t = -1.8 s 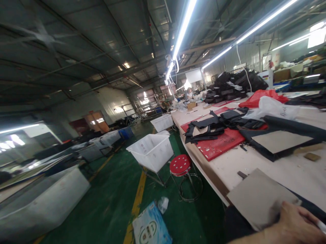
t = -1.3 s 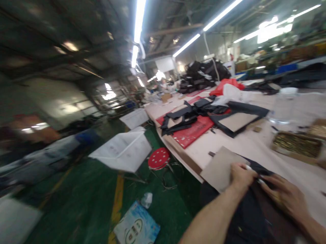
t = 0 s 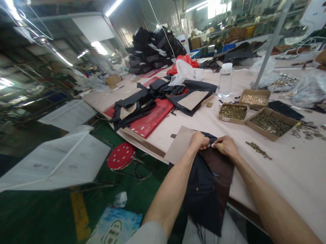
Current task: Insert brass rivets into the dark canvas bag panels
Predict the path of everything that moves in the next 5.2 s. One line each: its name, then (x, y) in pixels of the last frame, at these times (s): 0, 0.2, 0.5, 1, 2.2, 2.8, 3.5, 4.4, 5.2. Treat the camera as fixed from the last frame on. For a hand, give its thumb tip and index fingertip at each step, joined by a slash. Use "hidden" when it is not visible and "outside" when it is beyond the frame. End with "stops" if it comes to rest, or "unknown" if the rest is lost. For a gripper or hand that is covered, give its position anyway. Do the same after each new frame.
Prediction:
dark canvas bag panel with brown and tan sections: (205, 176) (204, 178) (204, 175) (203, 173) stops
left hand: (207, 146)/(206, 146) (205, 148)/(205, 147) (206, 151)/(209, 139) (207, 151)/(210, 145) (207, 143)/(203, 138) stops

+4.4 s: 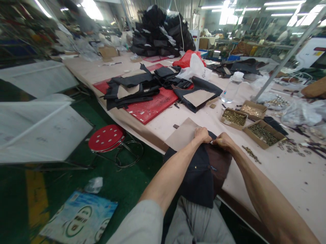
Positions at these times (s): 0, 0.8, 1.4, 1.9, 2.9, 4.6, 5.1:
left hand: (211, 140)/(206, 135) (212, 140)/(205, 134) (209, 139)/(205, 134) (215, 142)/(211, 138) (216, 145)/(211, 138) (210, 141)/(210, 139) (210, 142)/(210, 138)

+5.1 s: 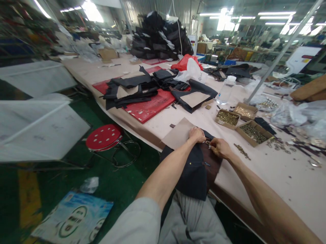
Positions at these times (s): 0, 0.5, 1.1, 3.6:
dark canvas bag panel with brown and tan sections: (195, 160) (195, 160) (194, 160) (192, 154)

